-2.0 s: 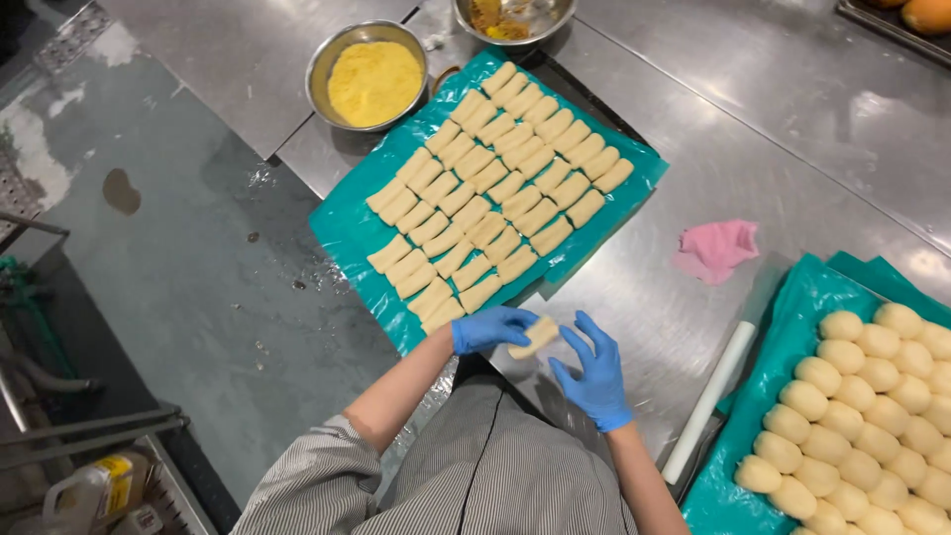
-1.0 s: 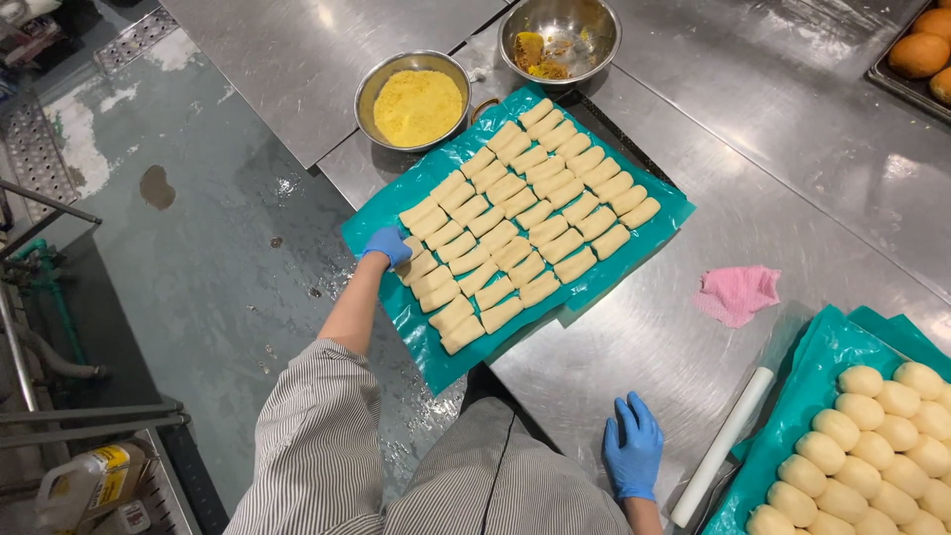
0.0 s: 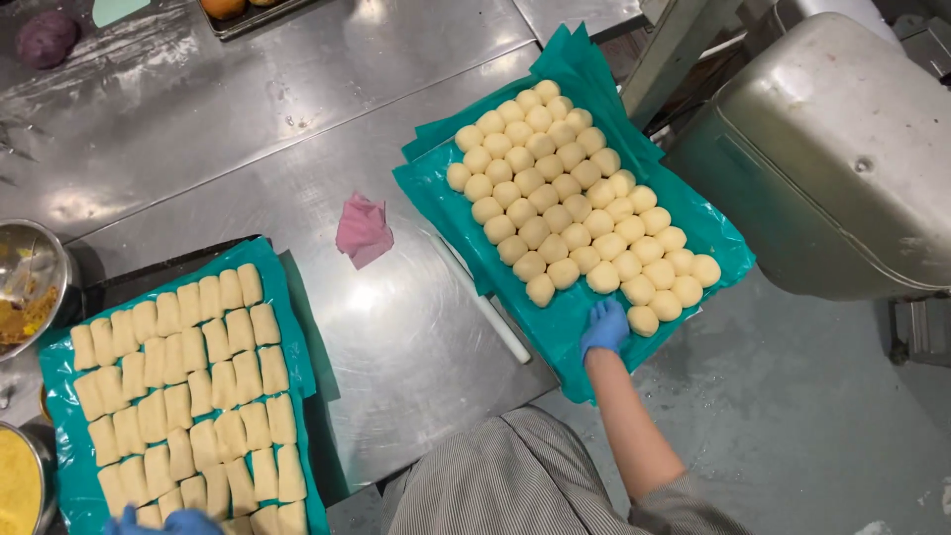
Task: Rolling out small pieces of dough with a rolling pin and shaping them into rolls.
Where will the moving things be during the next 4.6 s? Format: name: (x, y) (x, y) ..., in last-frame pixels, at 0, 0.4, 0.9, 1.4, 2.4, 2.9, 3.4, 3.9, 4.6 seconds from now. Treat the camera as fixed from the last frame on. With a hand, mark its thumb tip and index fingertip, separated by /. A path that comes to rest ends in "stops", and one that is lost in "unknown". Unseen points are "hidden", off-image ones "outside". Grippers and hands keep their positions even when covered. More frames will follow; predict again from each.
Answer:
pale dough piece: (603, 278) (600, 271) (424, 349) (419, 347) (408, 345) (398, 340) (401, 338) (404, 336) (427, 364)
white rolling pin: (484, 305) (484, 305) (484, 305) (490, 293) (419, 333) (398, 302) (414, 337) (432, 375) (481, 309)
left hand: (219, 497)/(203, 481) (379, 369)/(372, 348) (416, 352)/(409, 340) (404, 343)/(397, 329) (378, 327)/(345, 305) (348, 276)/(311, 258) (367, 303)/(333, 285) (403, 377)/(372, 356) (412, 315)/(392, 293)
right hand: (610, 295)/(614, 291) (599, 267)/(607, 270) (436, 350)/(434, 328) (463, 324)/(460, 302) (426, 306)/(415, 276) (404, 306)/(389, 297) (412, 296)/(400, 272) (445, 366)/(438, 334) (487, 337)/(494, 321)

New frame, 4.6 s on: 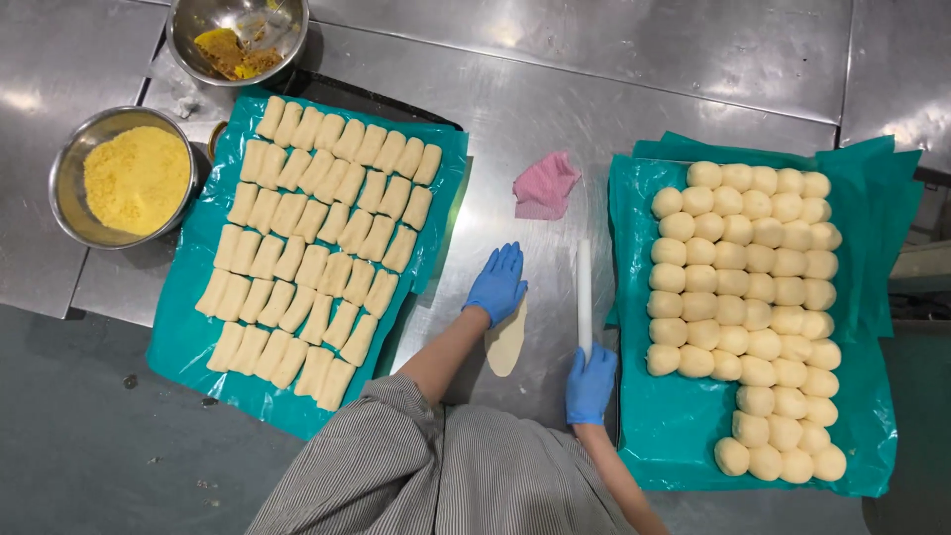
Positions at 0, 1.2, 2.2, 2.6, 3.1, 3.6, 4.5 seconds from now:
pale dough piece: (507, 333) (511, 337) (503, 325) (503, 318) (499, 314) (504, 316) (414, 330)
left hand: (523, 285)/(518, 253) (516, 330)/(514, 295) (501, 355)/(482, 289) (500, 333)/(482, 275) (500, 325)/(495, 281) (499, 326)/(497, 298) (412, 340)/(415, 323)
right hand: (577, 350)/(593, 340) (556, 348)/(559, 324) (503, 341)/(531, 296) (506, 325)/(539, 285) (507, 319)/(515, 286) (508, 323)/(512, 296) (431, 346)/(421, 326)

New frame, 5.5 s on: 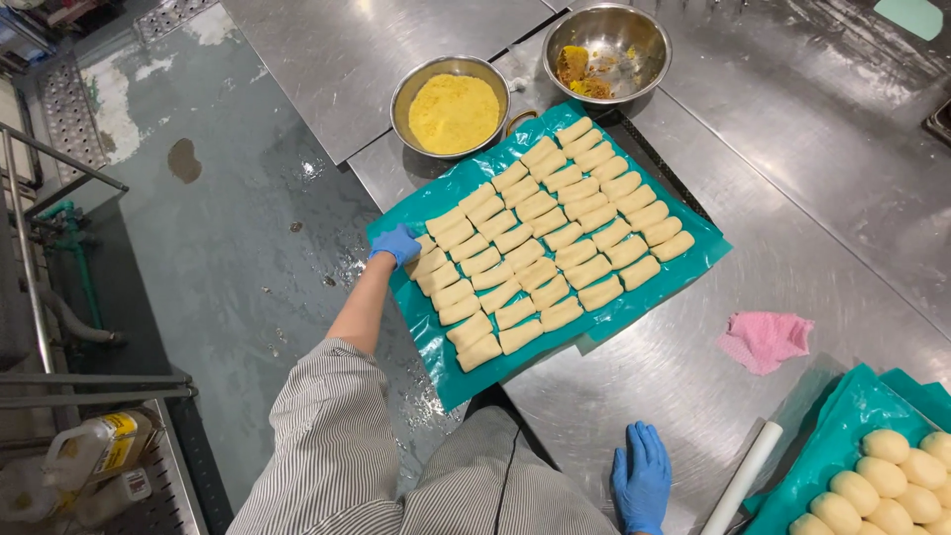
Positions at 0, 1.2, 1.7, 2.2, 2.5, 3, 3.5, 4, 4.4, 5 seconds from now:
pale dough piece: (418, 250) hidden hidden (398, 237) stops
pale dough piece: outside outside outside (706, 471) (649, 424) (654, 431) (659, 426) (664, 422) (671, 398) (661, 403)
white rolling pin: (739, 484) (739, 484) (739, 484) (739, 484) (739, 484) (739, 484) (724, 502) (654, 439) (680, 399) (702, 391)
left hand: (416, 243)/(412, 236) (627, 425)/(618, 419) (623, 426)/(614, 422) (657, 425)/(671, 416) (628, 419)/(627, 396) (631, 401)/(636, 389) (673, 442)/(693, 420) (625, 414)/(637, 377) (669, 360)/(677, 321) (695, 328)/(702, 319)
right hand: (620, 449)/(636, 425) outside outside (683, 465)/(710, 466) (642, 435)/(661, 422) (640, 434)/(664, 427) (703, 510)/(734, 510) (658, 463)/(683, 448) (699, 409)/(744, 393) (694, 406)/(699, 385)

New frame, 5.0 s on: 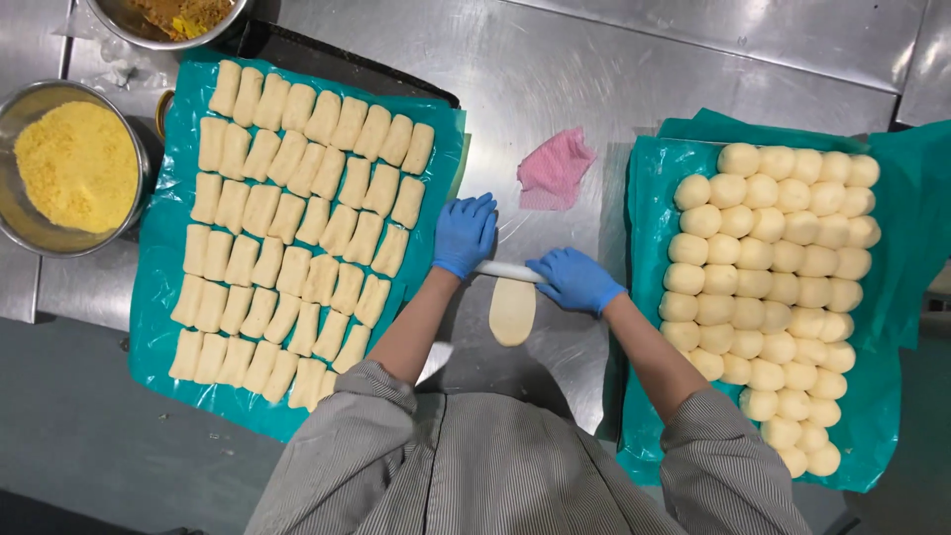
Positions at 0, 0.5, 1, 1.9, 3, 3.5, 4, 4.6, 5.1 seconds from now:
pale dough piece: (511, 309) (509, 281) (511, 288) (521, 322) (519, 334) (513, 341) (516, 338) (519, 338) (513, 327)
white rolling pin: (532, 275) (526, 243) (524, 295) (526, 373) (607, 331) stops
left hand: (493, 219)/(494, 203) (489, 209)/(473, 167) (488, 261)/(478, 224) (501, 378)/(485, 338) (523, 303)/(520, 267) (512, 324)/(512, 288) (503, 337)/(509, 304) (511, 373)/(509, 321) (514, 373)/(499, 309)
right hand: (537, 290)/(531, 266) (533, 243)/(550, 202) (546, 278)/(548, 275) (543, 385)/(551, 360) (536, 315)/(547, 280) (526, 319)/(530, 288) (530, 321)/(529, 293) (529, 351)/(543, 312) (509, 359)/(533, 310)

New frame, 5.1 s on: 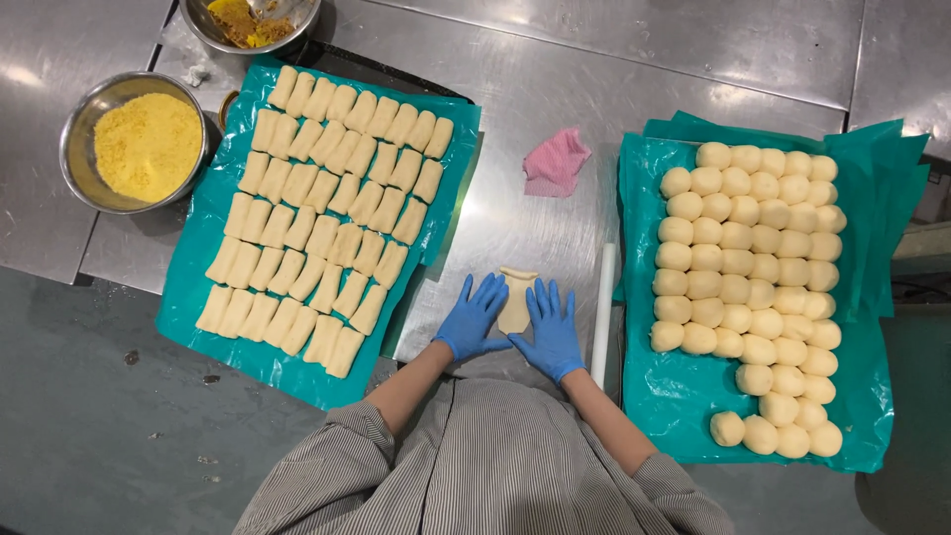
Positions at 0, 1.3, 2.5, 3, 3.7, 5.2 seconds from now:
pale dough piece: (514, 300) (516, 284) (506, 313) (407, 348) (231, 303) (216, 317)
left hand: (513, 345)/(502, 283) (516, 304)/(506, 251) (501, 304)/(504, 279) (414, 342)/(423, 328) (229, 300)/(224, 289) (607, 375)/(593, 390)
right hand: (509, 332)/(533, 286) (521, 289)/(551, 248) (517, 315)/(510, 304) (430, 362)/(404, 353) (405, 356)/(405, 320) (634, 405)/(620, 418)

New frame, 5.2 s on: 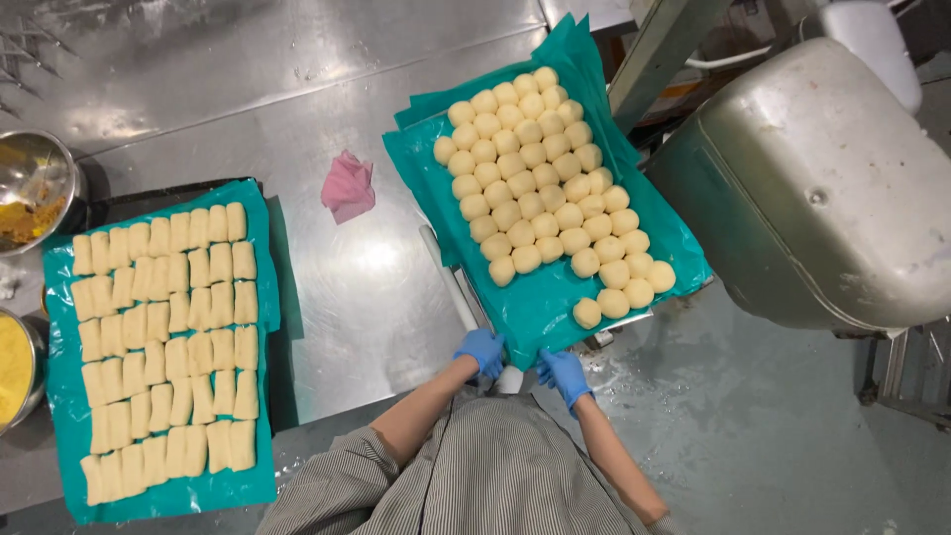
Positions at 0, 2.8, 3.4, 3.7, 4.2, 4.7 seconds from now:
teal plastic cover sheet: (582, 82) (500, 25) (534, 173) (527, 182) (526, 184) (548, 209)
teal-lined tray of dough balls: (541, 215) (536, 185) stops
left hand: (505, 334)/(501, 354) outside (604, 203)/(623, 191) (607, 205)/(628, 197) (609, 206)/(624, 168) (600, 174)/(599, 155)
right hand: (544, 347)/(540, 364) (630, 350)/(668, 349) (604, 234)/(607, 233) (610, 229)/(602, 229) (600, 249)/(611, 224) (616, 242)/(608, 229)

